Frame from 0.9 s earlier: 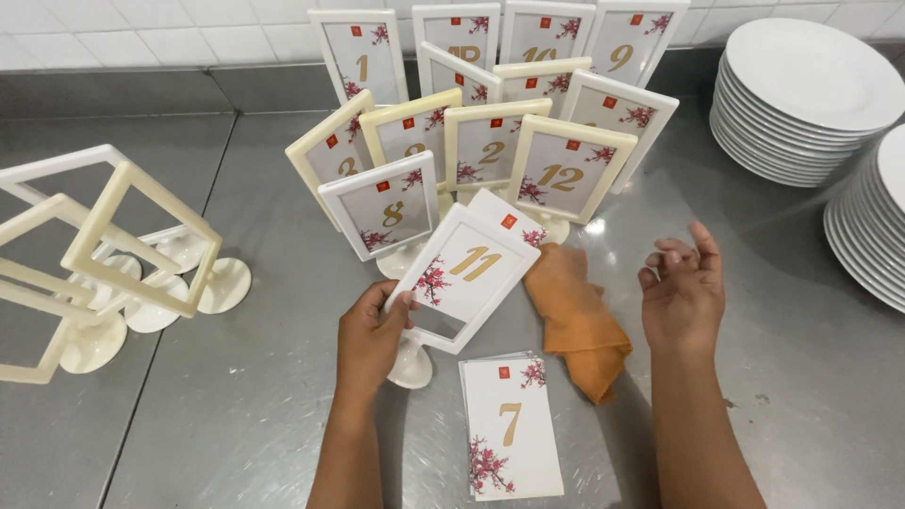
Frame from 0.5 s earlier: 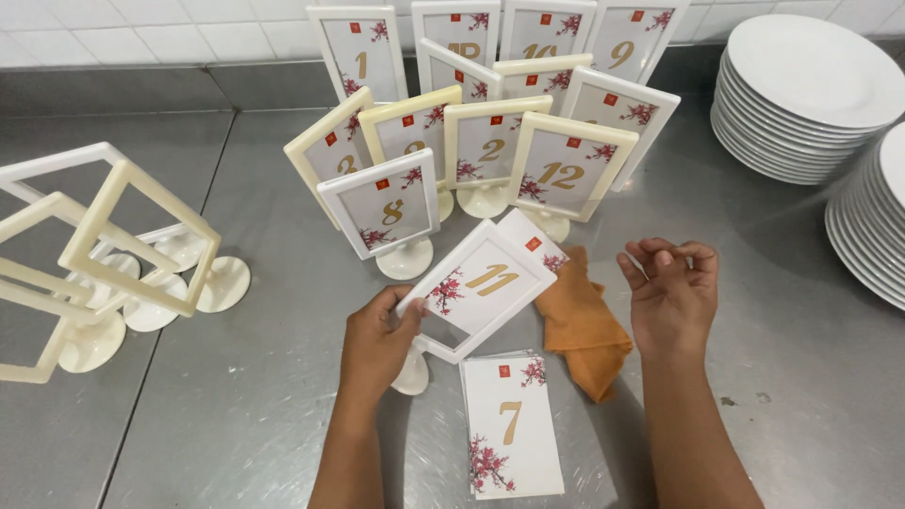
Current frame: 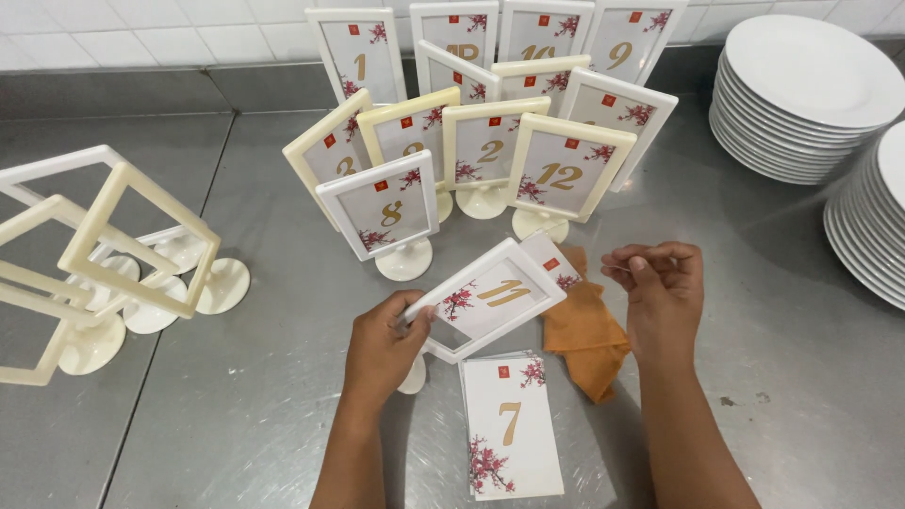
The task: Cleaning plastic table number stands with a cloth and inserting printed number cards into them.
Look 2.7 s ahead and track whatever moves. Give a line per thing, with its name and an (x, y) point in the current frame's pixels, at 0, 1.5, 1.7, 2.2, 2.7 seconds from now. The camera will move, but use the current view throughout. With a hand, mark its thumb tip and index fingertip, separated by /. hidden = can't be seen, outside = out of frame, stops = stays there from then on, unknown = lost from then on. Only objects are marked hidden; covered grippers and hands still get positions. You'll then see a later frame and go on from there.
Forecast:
white table number stand with number 11 card: (484, 301) (503, 274) (503, 264) (494, 267) (492, 229)
left hand: (430, 316)/(433, 306) (441, 292)/(446, 282) (471, 282)/(465, 265) (465, 287)/(453, 276) (448, 274)/(440, 246)
right hand: (637, 258)/(658, 254) (530, 291)/(537, 250) (530, 269)/(539, 240) (518, 284)/(529, 253) (526, 277)/(530, 237)

